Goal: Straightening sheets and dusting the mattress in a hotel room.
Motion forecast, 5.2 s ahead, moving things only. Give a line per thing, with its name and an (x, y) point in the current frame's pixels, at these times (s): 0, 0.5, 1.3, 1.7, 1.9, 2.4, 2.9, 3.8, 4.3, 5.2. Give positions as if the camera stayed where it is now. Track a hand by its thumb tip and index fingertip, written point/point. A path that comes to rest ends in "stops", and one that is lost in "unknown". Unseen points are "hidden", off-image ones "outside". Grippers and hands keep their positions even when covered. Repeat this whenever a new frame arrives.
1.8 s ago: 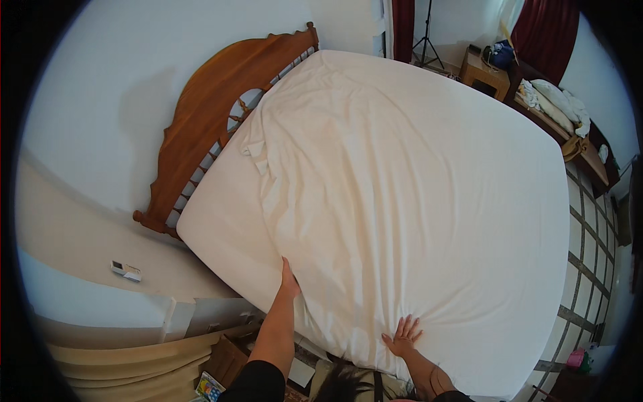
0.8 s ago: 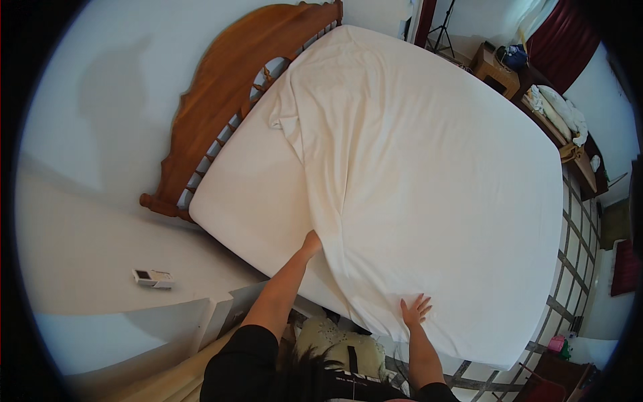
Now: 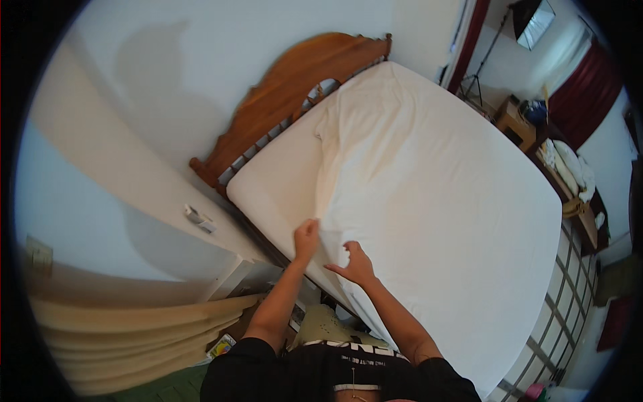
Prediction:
white bed sheet: (427, 206) (439, 198) (428, 191) (422, 205) (424, 210) (406, 198) (390, 195) (415, 204) (393, 175) (399, 188)
left hand: (316, 220)/(314, 232) (345, 244)/(347, 251) (340, 205)/(356, 213) (252, 193)/(268, 186) (237, 216)/(250, 206) (246, 205)/(263, 200) (206, 166)/(221, 159) (312, 223)/(296, 213) (308, 202)/(299, 190) (279, 206)/(279, 202)
right hand: (336, 258)/(345, 251) (366, 219)/(366, 218) (372, 226)/(370, 228) (331, 242)/(338, 238) (309, 265)/(322, 251) (284, 278)/(289, 272) (284, 294)/(286, 285) (297, 209)/(310, 219) (294, 188)/(298, 201) (307, 164)/(306, 180)

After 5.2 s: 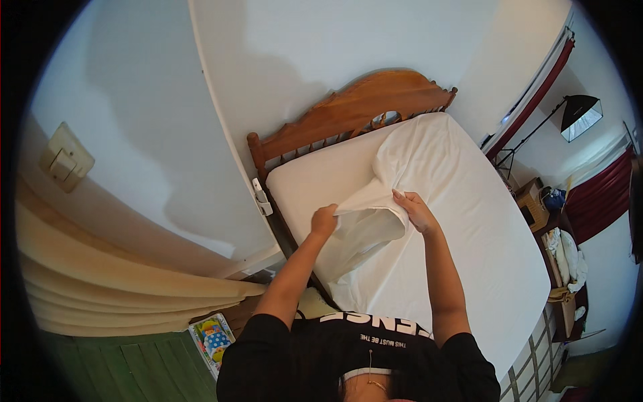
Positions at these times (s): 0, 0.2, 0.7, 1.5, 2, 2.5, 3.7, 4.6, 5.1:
white bed sheet: (452, 236) (455, 242) (456, 257) (455, 258) (452, 256) (451, 216) (411, 191) (388, 178) (390, 189)
left hand: (336, 214)/(336, 211) (304, 225)/(304, 223) (295, 224)/(308, 222) (291, 222)/(294, 241) (278, 249)/(284, 263) (326, 178)/(320, 179) (287, 159)/(283, 164) (299, 195)/(298, 185) (301, 213)/(295, 212)
right hand: (396, 192)/(387, 205) (386, 204)/(381, 216) (310, 229)/(311, 238) (335, 234)/(332, 216) (343, 218)/(337, 212) (307, 201)/(303, 198) (339, 231)/(335, 228) (339, 197)/(336, 197) (337, 196)/(335, 199)

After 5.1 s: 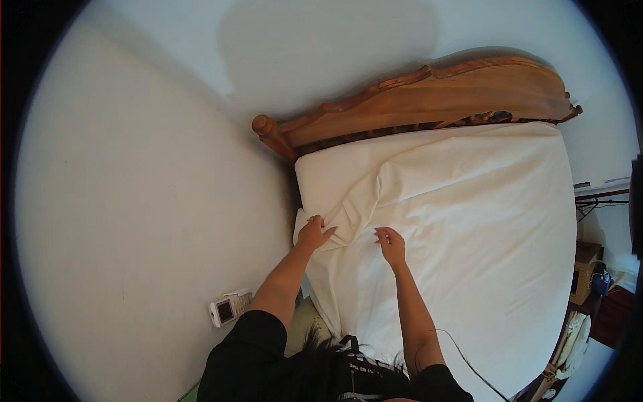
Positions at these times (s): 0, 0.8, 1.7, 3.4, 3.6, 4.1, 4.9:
white bed sheet: (457, 241) (446, 226) (455, 221) (436, 208) (431, 206) (453, 225) (444, 276)
left hand: (329, 229)/(322, 224) (281, 159)/(279, 163) (276, 161)/(272, 162) (291, 171)/(289, 170) (287, 170)/(283, 170) (283, 166)/(280, 167) (365, 250)/(374, 235)
right hand: (381, 231)/(378, 230) (392, 229)/(389, 229) (391, 202)/(401, 189) (364, 143)/(363, 141) (360, 150)/(359, 138) (387, 220)/(403, 210) (356, 293)/(368, 280)

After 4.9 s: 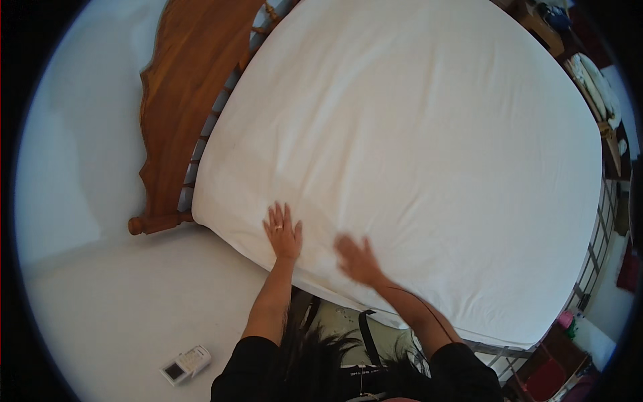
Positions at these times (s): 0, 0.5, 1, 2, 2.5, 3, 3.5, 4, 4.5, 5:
white bed sheet: (402, 161) (427, 174) (427, 174) (427, 174) (555, 273) (559, 277) (570, 285) (571, 279) (571, 264) (568, 242)
left hand: (302, 223)/(291, 205) (378, 233)/(375, 213) (414, 269)/(419, 251) (473, 310)/(484, 292) (501, 304)/(513, 285) (526, 323)/(532, 309) (532, 323)/(539, 310) (541, 325)/(550, 310) (537, 332)/(551, 312) (538, 333)/(550, 312)
right hand: (342, 265)/(338, 243) (380, 302)/(385, 286) (439, 336)/(432, 329) (451, 339)/(447, 333) (509, 341)/(506, 336) (512, 348)/(510, 343) (522, 340)/(514, 340) (515, 338)/(510, 341) (512, 338)/(508, 342) (510, 339)/(505, 342)

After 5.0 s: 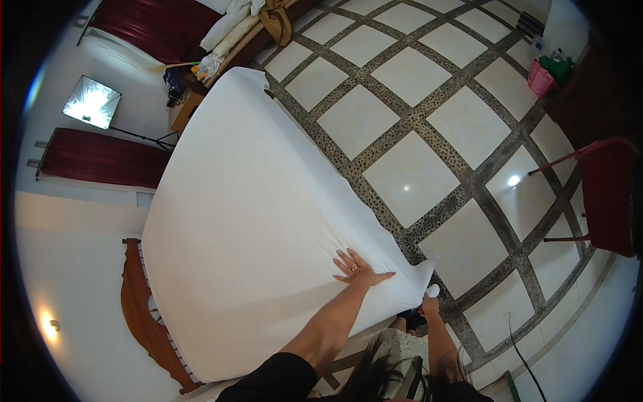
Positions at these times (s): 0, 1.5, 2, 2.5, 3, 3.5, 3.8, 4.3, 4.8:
white bed sheet: (241, 221) (251, 237) (235, 244) (227, 239) (229, 238) (232, 239) (231, 240) (227, 235) (226, 216)
left hand: (394, 274)/(347, 250) (393, 276)/(348, 256) (395, 276)/(355, 253) (398, 273)/(361, 256) (362, 257)/(335, 257) (363, 246)/(340, 257) (368, 247)/(343, 261) (322, 233)/(303, 240) (288, 183)/(271, 189)
right hand: (425, 292)/(422, 303) (404, 229)/(405, 234) (396, 197)/(385, 207) (364, 206)/(364, 209) (366, 204)/(371, 210) (363, 196)/(364, 202) (332, 168)/(335, 182) (329, 160)/(332, 172) (323, 146)/(331, 150)

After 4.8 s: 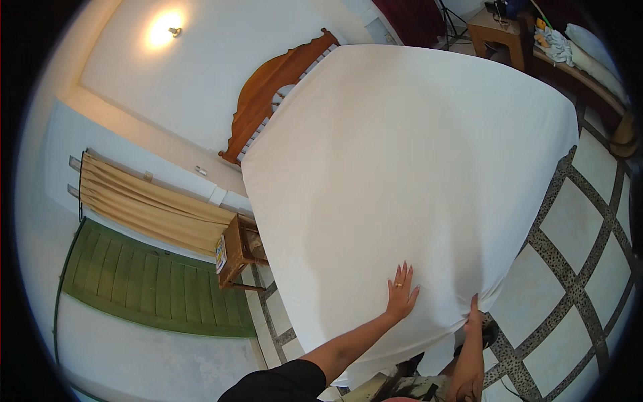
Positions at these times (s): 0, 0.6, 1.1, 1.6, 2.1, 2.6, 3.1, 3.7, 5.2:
white bed sheet: (392, 176) (414, 166) (417, 145) (424, 137) (453, 113) (471, 87) (464, 78) (453, 80) (444, 53)
left hand: (418, 288)/(411, 268) (461, 269)/(444, 247) (472, 257)/(449, 236) (468, 251)/(445, 237) (525, 149)/(504, 139) (552, 126)/(526, 107) (553, 130)/(526, 111) (554, 120)/(527, 101) (561, 103)/(533, 88)
right hand: (477, 296)/(478, 296) (517, 255)/(512, 261) (545, 214)/(532, 213) (550, 200)/(540, 206) (568, 170)/(564, 180) (581, 149)/(571, 150) (579, 124)/(570, 135) (576, 143)/(577, 155) (582, 102)/(582, 105)

